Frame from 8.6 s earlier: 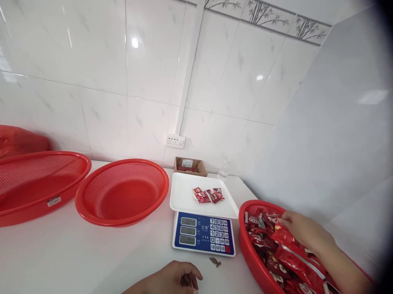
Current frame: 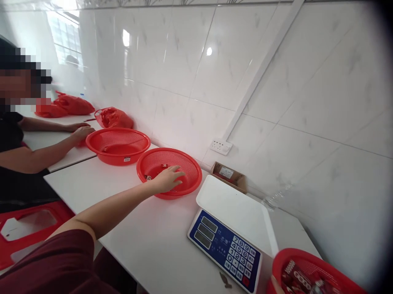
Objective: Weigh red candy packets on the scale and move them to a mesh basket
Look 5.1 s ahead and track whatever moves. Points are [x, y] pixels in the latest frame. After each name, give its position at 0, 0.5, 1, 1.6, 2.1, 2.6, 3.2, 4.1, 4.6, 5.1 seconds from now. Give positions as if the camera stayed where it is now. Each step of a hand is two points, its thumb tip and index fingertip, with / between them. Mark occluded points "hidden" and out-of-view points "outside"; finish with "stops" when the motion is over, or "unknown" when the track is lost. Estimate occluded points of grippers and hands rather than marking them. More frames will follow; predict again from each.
bunch of red candy packets: [183, 182] [168, 177] stops
pair of small red candies: hidden hidden hidden hidden hidden [292, 270] [299, 268] [325, 256] [236, 202] [236, 202]
left hand: [182, 183]/[187, 177] [196, 215]/[201, 215] [201, 269]/[205, 275] [198, 265]/[201, 268] [198, 268]/[201, 272] [198, 268]/[202, 274] [197, 270]/[201, 274] stops

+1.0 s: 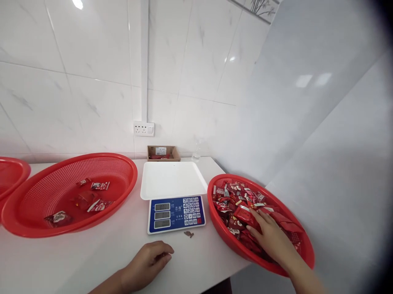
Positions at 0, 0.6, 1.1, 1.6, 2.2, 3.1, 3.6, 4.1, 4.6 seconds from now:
pair of small red candies: hidden hidden hidden [216, 195] [218, 191] [224, 177] [173, 178] stops
right hand: [251, 223]/[251, 208] [216, 198]/[217, 193] [214, 204]/[215, 195] [213, 203]/[213, 192] [215, 197]/[214, 194] [219, 177]/[218, 179] [196, 174]/[196, 171] [220, 196]/[220, 189] [232, 181]/[230, 182]

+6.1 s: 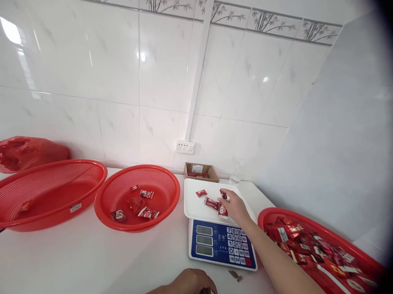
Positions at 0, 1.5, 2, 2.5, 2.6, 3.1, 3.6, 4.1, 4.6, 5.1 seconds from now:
red and white candy packets: [220, 204] [212, 199] stops
dark red candy packets: hidden hidden hidden hidden hidden [280, 238] [279, 236] [279, 233] [276, 234] [255, 223]
right hand: [220, 197]/[219, 189] [202, 201]/[203, 191] [227, 194]/[225, 189] [285, 249]/[271, 240] [284, 249]/[270, 239] [280, 240]/[277, 241] unknown

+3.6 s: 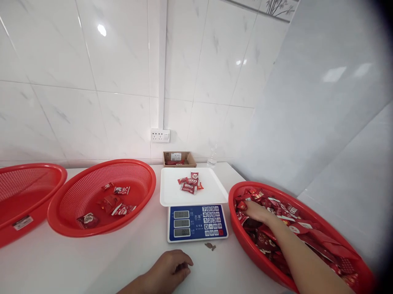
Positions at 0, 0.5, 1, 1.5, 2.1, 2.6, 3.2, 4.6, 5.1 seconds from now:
red mesh basket: [103, 198] [103, 198] [103, 198] [103, 198] [103, 198] [103, 198] [103, 198] [87, 258] outside
dark red candy packets: [246, 206] [245, 204] [243, 205] [226, 199] [205, 193] [203, 190] [203, 185] stops
left hand: [187, 271]/[194, 268] [188, 271]/[194, 269] [188, 272]/[194, 268] [187, 273]/[194, 268] [188, 277]/[196, 270] [191, 277]/[196, 272] [193, 278]/[197, 270] [53, 223]/[27, 208] [62, 193]/[46, 203]

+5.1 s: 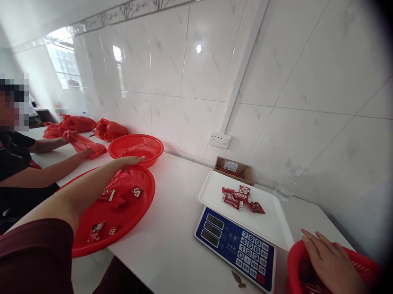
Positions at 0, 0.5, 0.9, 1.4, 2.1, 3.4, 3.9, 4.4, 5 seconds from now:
red mesh basket: [104, 208] [92, 176] stops
red mesh basket: [136, 149] [171, 161] stops
red and white candy packets: [235, 199] [235, 199] [235, 199] [237, 196] [182, 165] hidden hidden hidden hidden
dark red candy packets: [255, 207] [255, 207] [255, 207] [255, 207] [255, 207] [231, 177] [180, 154] [175, 160] [169, 168]
left hand: [146, 156]/[139, 159] [156, 162]/[150, 162] [203, 185]/[205, 173] [243, 210]/[244, 196] [192, 165]/[190, 160] [235, 183]/[233, 178] [184, 156]/[181, 155] [182, 160]/[181, 156] [207, 244]/[214, 239]

